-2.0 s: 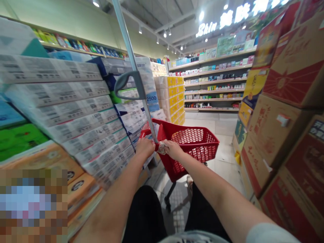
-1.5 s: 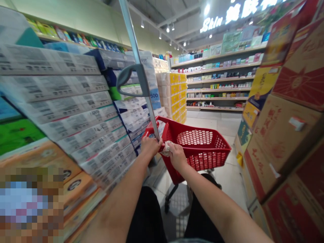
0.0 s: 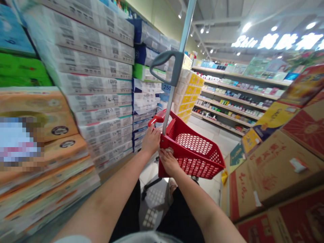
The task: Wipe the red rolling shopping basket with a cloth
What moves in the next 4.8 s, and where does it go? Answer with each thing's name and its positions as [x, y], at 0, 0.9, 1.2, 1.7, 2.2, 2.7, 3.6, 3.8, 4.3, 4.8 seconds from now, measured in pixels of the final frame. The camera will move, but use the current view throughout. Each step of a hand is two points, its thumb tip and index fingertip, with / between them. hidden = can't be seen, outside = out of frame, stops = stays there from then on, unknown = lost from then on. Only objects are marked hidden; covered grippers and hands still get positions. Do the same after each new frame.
crumpled white cloth: [168, 152] [162, 146] [161, 152] [161, 144] [162, 151] [161, 151] [165, 147] [175, 136] [176, 143] [173, 140]
right hand: [163, 160]/[158, 155] [160, 155]/[157, 152] [158, 157]/[158, 156] [158, 152]/[156, 150] [158, 155]/[158, 154] [159, 154]/[158, 152] [164, 151]/[161, 148] [174, 142]/[172, 135] [177, 145]/[173, 139] [174, 146]/[171, 139]

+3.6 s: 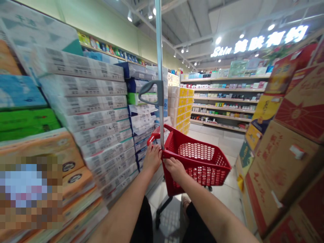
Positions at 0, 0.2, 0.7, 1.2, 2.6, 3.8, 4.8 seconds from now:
red rolling shopping basket: [188, 159] [189, 161] [190, 161] [189, 160] [184, 154] [186, 158] [184, 161]
crumpled white cloth: [168, 161] [174, 149] [178, 155] [175, 153] [173, 154] [176, 157] [184, 163]
left hand: [162, 151]/[162, 147] [162, 152]/[162, 147] [162, 152]/[163, 147] [161, 151]/[162, 148] [159, 152]/[160, 152] [161, 152]/[161, 152] [160, 160]/[162, 158]
right hand: [167, 166]/[164, 163] [175, 155]/[171, 149] [179, 157]/[174, 152] [176, 159]/[172, 152] [176, 162]/[172, 153] [179, 165]/[174, 154] [189, 171]/[183, 161]

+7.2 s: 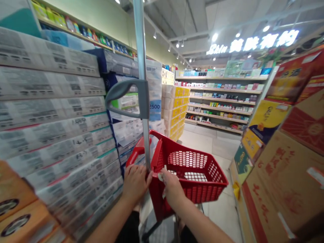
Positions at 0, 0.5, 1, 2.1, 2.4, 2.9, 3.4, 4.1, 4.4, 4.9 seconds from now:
red rolling shopping basket: [179, 175] [181, 171] [182, 172] [184, 179] [183, 177] [184, 177] [181, 180] stops
crumpled white cloth: [163, 178] [159, 168] [167, 174] [171, 178] [177, 181] [177, 180] [178, 187] [190, 188] [169, 183] [174, 183]
left hand: [152, 173]/[148, 175] [154, 162]/[150, 164] [155, 167]/[148, 154] [155, 179]/[154, 165] [169, 185]/[169, 171] [168, 185]/[169, 174] [164, 188]/[165, 175] [161, 187]/[164, 176] [162, 189]/[165, 176] [170, 192]/[177, 177]
right hand: [167, 182]/[159, 173] [165, 177]/[159, 166] [171, 177]/[166, 167] [173, 184]/[170, 171] [181, 182]/[176, 173] [182, 185]/[177, 174] [181, 188]/[178, 178] [191, 189]/[188, 179] [175, 190]/[170, 177] [172, 189]/[174, 169]

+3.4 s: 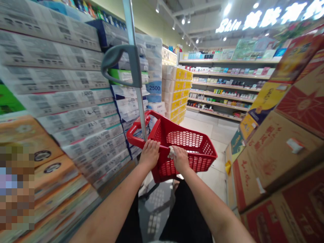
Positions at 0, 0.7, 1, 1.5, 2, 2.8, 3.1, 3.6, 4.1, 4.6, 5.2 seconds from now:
red rolling shopping basket: [174, 147] [172, 148] [174, 148] [173, 148] [171, 148] [167, 147] stops
crumpled white cloth: [172, 153] [182, 155] [164, 150] [167, 149] [175, 154] [163, 147] [157, 147] [154, 148] [159, 157] [157, 164] [162, 155]
left hand: [159, 152]/[160, 143] [157, 151]/[160, 143] [158, 152]/[161, 144] [164, 154]/[170, 144] [172, 159]/[175, 148] [166, 159]/[170, 149] [160, 156]/[163, 146] [156, 160]/[161, 150] [156, 170]/[162, 163] [154, 174]/[160, 167] [160, 169]/[164, 160]
right hand: [174, 154]/[172, 146] [183, 155]/[181, 148] [168, 155]/[165, 145] [166, 154]/[169, 139] [182, 158]/[182, 149] [176, 161]/[174, 149] [173, 162]/[170, 148] stops

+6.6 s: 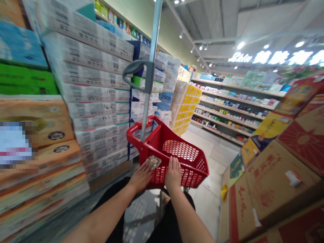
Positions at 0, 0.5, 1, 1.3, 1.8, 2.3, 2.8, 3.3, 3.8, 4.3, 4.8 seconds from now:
crumpled white cloth: [153, 163] [154, 167] [160, 165] [164, 162] [156, 168] [156, 169] [156, 167] [155, 161] [154, 158] [152, 160] [152, 162]
left hand: [153, 173]/[156, 164] [151, 177]/[159, 167] [155, 177]/[165, 168] [158, 176]/[166, 167] [151, 179]/[161, 170] [150, 180]/[160, 172] [148, 179]/[157, 172] [150, 175]/[156, 166] [148, 173]/[155, 163] [148, 175]/[153, 164] [147, 176]/[153, 164]

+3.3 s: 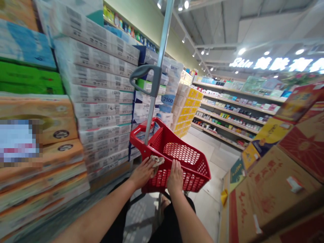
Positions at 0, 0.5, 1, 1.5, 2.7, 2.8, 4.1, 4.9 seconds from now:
crumpled white cloth: [156, 163] [155, 159] [154, 161] [153, 163] [159, 163] [159, 162] [165, 168] [164, 168]
left hand: [151, 176]/[158, 167] [150, 174]/[156, 164] [149, 176]/[155, 165] [148, 177]/[154, 165] [151, 172]/[160, 165] [153, 170]/[160, 164] [159, 177]/[166, 173] [155, 178]/[165, 172]

